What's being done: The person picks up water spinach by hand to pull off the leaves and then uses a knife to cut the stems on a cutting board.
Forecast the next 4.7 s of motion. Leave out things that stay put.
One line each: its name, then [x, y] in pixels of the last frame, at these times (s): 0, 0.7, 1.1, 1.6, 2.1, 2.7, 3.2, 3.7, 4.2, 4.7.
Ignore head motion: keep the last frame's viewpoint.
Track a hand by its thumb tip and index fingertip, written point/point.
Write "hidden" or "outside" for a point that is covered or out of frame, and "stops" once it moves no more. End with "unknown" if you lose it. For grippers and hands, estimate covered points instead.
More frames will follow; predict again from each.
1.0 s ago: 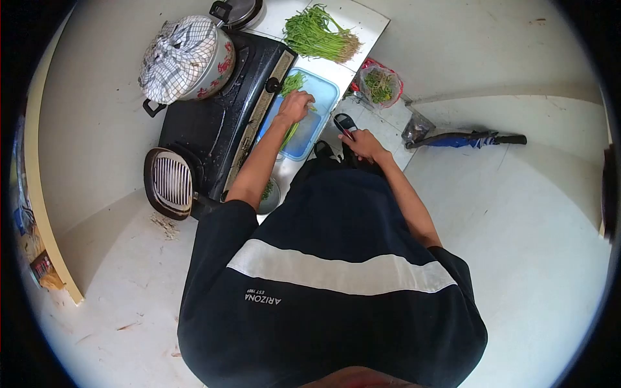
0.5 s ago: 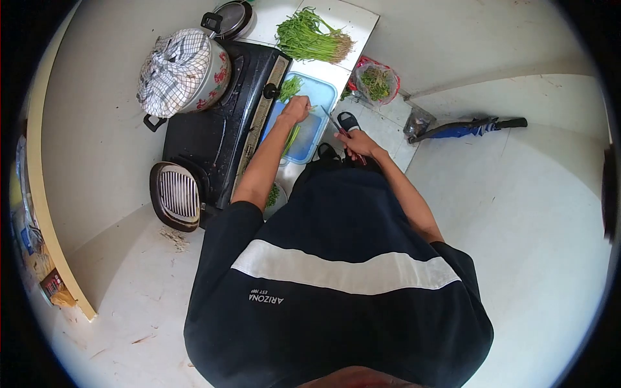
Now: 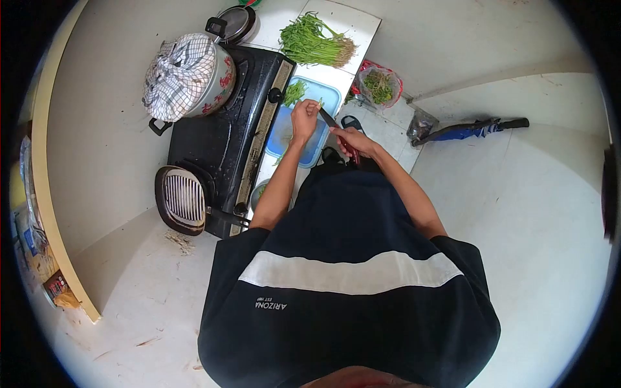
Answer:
red-handled knife: [337, 130] [380, 151] [395, 159] [391, 142] [400, 103] [402, 134] [382, 152] [356, 145] [346, 134] [358, 110]
small water spinach scrap: [319, 104] [367, 129] [381, 144] [381, 129] [392, 87] hidden hidden hidden hidden hidden
left hand: [318, 107]/[318, 105] [365, 128]/[366, 126] [380, 147]/[379, 146] [380, 130]/[379, 128] [393, 89]/[390, 86] [376, 120]/[375, 122] [354, 144]/[356, 143] [297, 151]/[296, 150] [292, 151]/[289, 148] [299, 150]/[298, 147]
right hand: [330, 128]/[341, 143] [377, 150]/[385, 166] [391, 158]/[399, 170] [388, 140]/[392, 152] [397, 99]/[399, 112] [398, 132]/[401, 144] [378, 155]/[385, 161] [351, 148]/[357, 153] [343, 140]/[350, 143] [354, 116]/[362, 120]

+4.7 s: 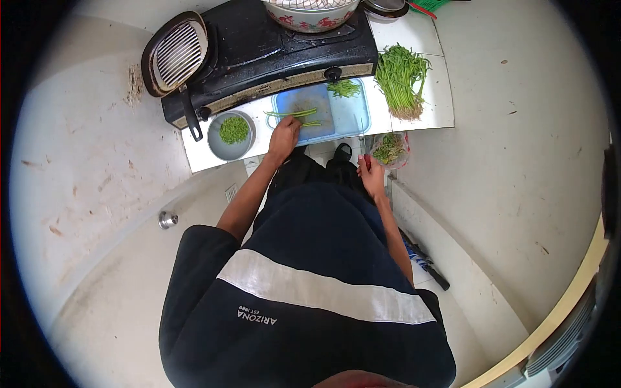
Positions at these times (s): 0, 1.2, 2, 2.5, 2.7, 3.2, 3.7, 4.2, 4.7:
red-handled knife: [367, 157] [332, 148] [316, 151] [311, 151] [314, 152] [309, 151] [310, 151] [314, 150] [322, 149]
left hand: [298, 129]/[300, 126] [297, 137]/[302, 126] [298, 128]/[300, 126] [298, 128]/[299, 127] [299, 129]/[300, 127] [297, 128]/[299, 126] [298, 128]/[299, 127] [298, 128]/[299, 126] [276, 123]/[278, 120]
right hand: [360, 157]/[360, 165] [329, 156]/[334, 163] [313, 158]/[322, 166] [308, 155]/[317, 164] [309, 156]/[320, 166] [305, 154]/[313, 171] [305, 155]/[314, 172] [308, 152]/[319, 165] [316, 154]/[324, 168]

